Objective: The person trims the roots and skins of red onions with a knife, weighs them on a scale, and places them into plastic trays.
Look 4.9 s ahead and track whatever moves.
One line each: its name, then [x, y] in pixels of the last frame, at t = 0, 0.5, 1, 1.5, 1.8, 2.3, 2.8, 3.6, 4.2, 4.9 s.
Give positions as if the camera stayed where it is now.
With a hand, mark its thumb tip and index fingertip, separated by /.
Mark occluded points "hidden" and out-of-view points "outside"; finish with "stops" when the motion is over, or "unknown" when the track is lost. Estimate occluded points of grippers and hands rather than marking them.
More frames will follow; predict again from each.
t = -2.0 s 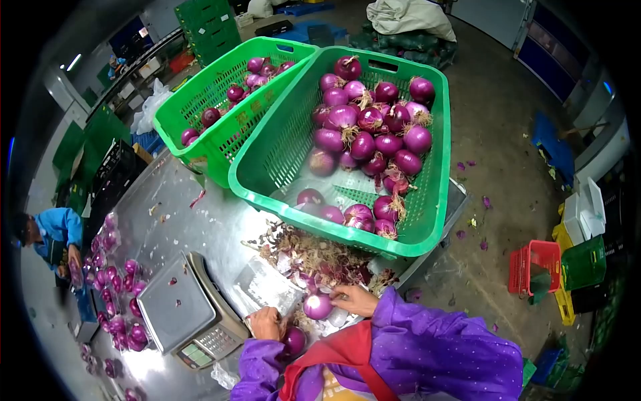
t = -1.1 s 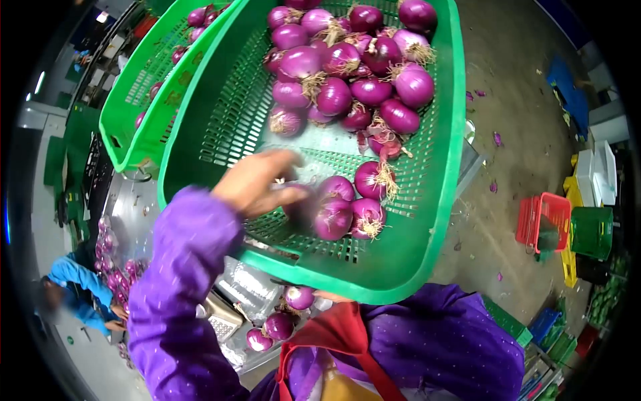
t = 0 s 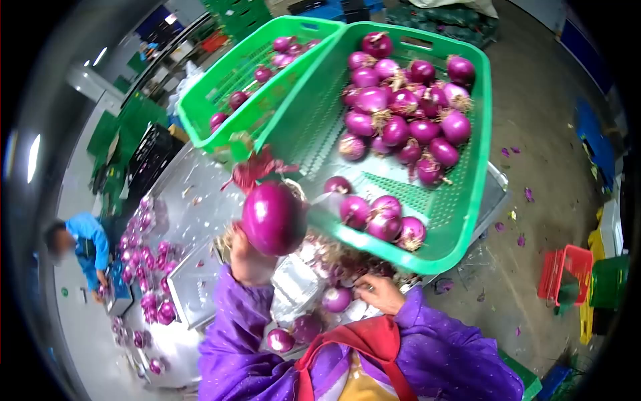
small knife: [353, 287] [285, 276] [305, 278] [348, 279] [328, 281] [322, 293] [304, 289] [302, 295] [326, 291] [343, 292]
dark red onion: [273, 218] [276, 290] [292, 290] [296, 292] [310, 299] [293, 302] [296, 298] [295, 301] [295, 307] [185, 288]
left hand: [233, 230]/[269, 195] [266, 310]/[269, 272] [269, 301]/[285, 274] [266, 287]/[301, 276] [317, 313]/[288, 270] [291, 308]/[286, 283] [310, 310]/[289, 286] [308, 312]/[286, 285] [307, 322]/[279, 293] [194, 286]/[175, 281]
right hand: [357, 292]/[356, 282] [311, 293]/[306, 280] [330, 294]/[328, 284] [355, 291]/[356, 283] [312, 299]/[319, 270] [324, 297]/[320, 286] [331, 299]/[329, 291] [330, 300]/[327, 294] [313, 294]/[315, 288] [338, 297]/[342, 292]

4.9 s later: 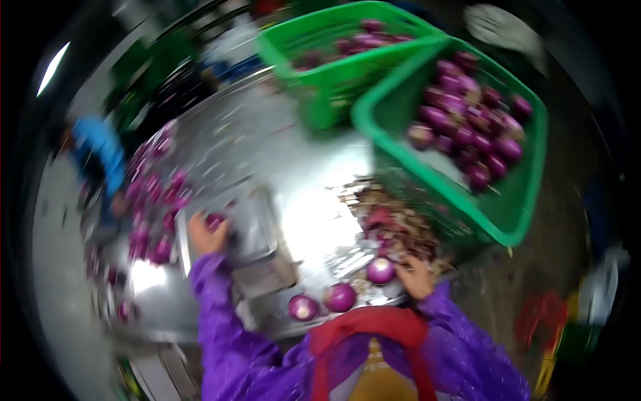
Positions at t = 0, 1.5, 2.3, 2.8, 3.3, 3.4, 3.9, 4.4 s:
small knife: [401, 263] [431, 265] [386, 234] [401, 242] [436, 254] [434, 257] [420, 254] [398, 246]
large purple onion: hidden [463, 157] [372, 243] [385, 248] [386, 258] [392, 256] [377, 252] [381, 255]
left hand: [225, 222]/[201, 211] [481, 187]/[481, 128] [399, 266]/[366, 219] [392, 251]/[390, 229] [374, 234]/[401, 247] [379, 237]/[401, 253] [385, 265]/[378, 232] [403, 268]/[380, 233]
right hand: [396, 267]/[398, 263] [431, 268]/[431, 262] [405, 257]/[411, 246] [422, 260]/[424, 250] [424, 264]/[425, 247] [421, 271]/[421, 236] [412, 257]/[413, 250] [412, 264]/[415, 250]

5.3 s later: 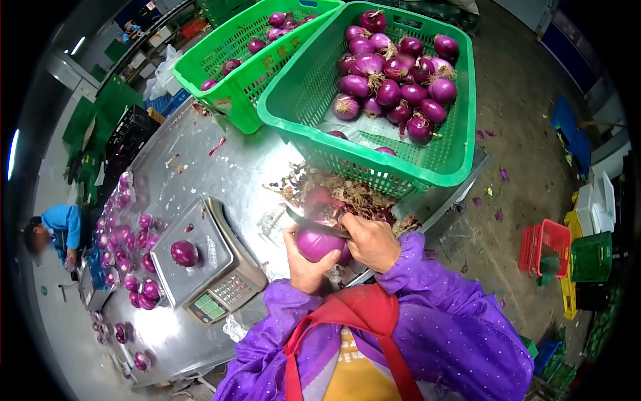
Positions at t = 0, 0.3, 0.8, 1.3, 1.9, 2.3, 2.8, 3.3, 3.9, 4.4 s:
small knife: [320, 226] [360, 219] [328, 226] [373, 225] [358, 216] [355, 225] [273, 230] [177, 235] [171, 239] [167, 241]
large purple onion: [320, 243] [327, 242] [323, 239] [319, 243] [304, 242] [198, 253] stops
left hand: [339, 251]/[305, 223] [352, 259]/[310, 218] [345, 251]/[305, 217] [342, 258]/[298, 218] [317, 261]/[278, 230] [208, 257]/[179, 249] [174, 266]/[164, 258] [172, 263]/[169, 257] [173, 265]/[171, 263] [180, 290]/[177, 292]
right hand: [350, 233]/[351, 226] [360, 224]/[362, 214] [356, 235]/[358, 227] [371, 229]/[371, 221] [354, 221]/[355, 216] [349, 230]/[351, 228] [275, 248]/[276, 244] [186, 252]/[184, 238] [178, 261]/[174, 237] [177, 259]/[179, 238]

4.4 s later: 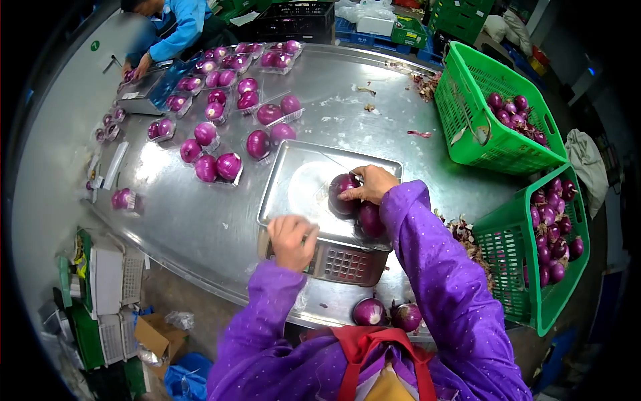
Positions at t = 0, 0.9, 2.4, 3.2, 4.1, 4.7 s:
small knife: [343, 167] [370, 192] [369, 169] [375, 182] [334, 186] [240, 248]
dark red onion: [345, 193] [343, 194] [328, 193] [327, 195] [276, 224] [207, 264]
large purple onion: [371, 220] [372, 213] [367, 192] [356, 194] [316, 214] [236, 262]
clear plastic tray: [356, 212] [355, 213] [347, 202] [341, 203] [296, 225] [223, 266]
left hand: [317, 231]/[314, 231] [332, 208]/[357, 179] [339, 200]/[319, 181] [342, 207]/[323, 180] [284, 243]/[255, 218] [220, 274]/[192, 260]
right hand: [344, 198]/[354, 177] [370, 229]/[381, 194] [363, 207]/[380, 179] [367, 207]/[376, 191] [323, 225]/[330, 207] [240, 272]/[247, 264]

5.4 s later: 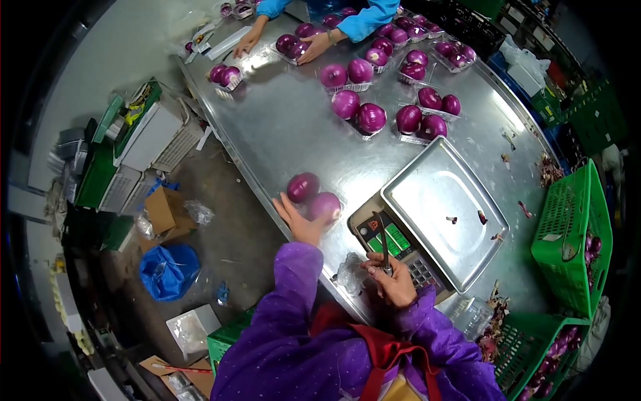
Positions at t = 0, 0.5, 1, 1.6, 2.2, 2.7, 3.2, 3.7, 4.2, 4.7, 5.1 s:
small knife: [384, 241] [388, 249] [415, 268] [490, 360] [459, 372] [456, 389] [496, 400] [487, 374] [491, 380] [493, 388] [506, 398]
dark red onion: [302, 187] [308, 201] [311, 201] [418, 310] [432, 318] stops
light purple onion: [522, 395] [522, 395] [522, 395] [522, 395] [522, 395] [522, 395] [522, 393] [506, 386] [491, 393] [502, 382] [501, 397]
clear plastic tray: [314, 203] [320, 215] stops
left hand: [326, 208]/[281, 192] [303, 219]/[305, 184] [309, 219]/[309, 182] [421, 328]/[432, 298] [534, 369]/[547, 363] [515, 392]/[527, 394] [511, 400]/[530, 373] [494, 389]/[512, 365] [497, 379]/[495, 371] [498, 369]/[499, 361] [486, 397]/[505, 367]
right hand: [371, 269]/[370, 257] [375, 275]/[374, 268] [398, 292]/[395, 285] [476, 362]/[475, 358] [454, 379]/[457, 371] [451, 395]/[453, 389] outside [479, 383]/[486, 380] [483, 392]/[491, 387] [482, 397]/[492, 378] [499, 392]/[500, 389]

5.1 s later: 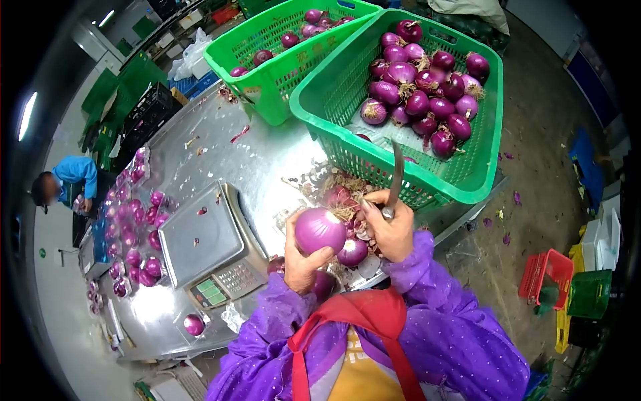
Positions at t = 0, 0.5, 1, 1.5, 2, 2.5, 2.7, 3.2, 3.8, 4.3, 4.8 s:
small knife: [396, 182] [342, 224] [373, 236] [289, 248] [270, 259] [270, 254] [280, 253] [283, 251] [306, 249] [374, 246] [363, 240]
large purple onion: [194, 324] [194, 324] [194, 324] [194, 324] [194, 324] [194, 324] [195, 323] [153, 294] stops
light purple onion: [320, 233] [328, 236] [219, 288] [175, 337] [173, 335] [174, 331] [174, 331] [142, 302] [147, 296] stops
clear plastic tray: [191, 328] [191, 328] [191, 328] [191, 328] [191, 328] [191, 328] [192, 328] [150, 298] stops
clear plastic tray: [303, 228] [303, 228] [303, 228] [303, 228] [303, 228] [303, 228] [303, 228] [303, 228] [303, 228] [305, 211] [304, 218]
left hand: [334, 250]/[306, 209] [349, 256]/[308, 213] [247, 290]/[207, 280] [178, 328]/[176, 343] [174, 327]/[175, 340] [184, 324]/[172, 331] [205, 316]/[181, 324] [162, 287]/[145, 294] [181, 220]/[175, 210] [315, 238]/[307, 235] [312, 239]/[299, 240]
right hand: [363, 209]/[362, 204] [365, 235]/[361, 221] [371, 240]/[366, 234] [296, 265]/[298, 264] [278, 274]/[279, 273] [277, 272]/[277, 272] [287, 271]/[287, 269] [288, 271]/[289, 269] [306, 263]/[309, 259] [370, 250]/[369, 245] [363, 247]/[363, 242]

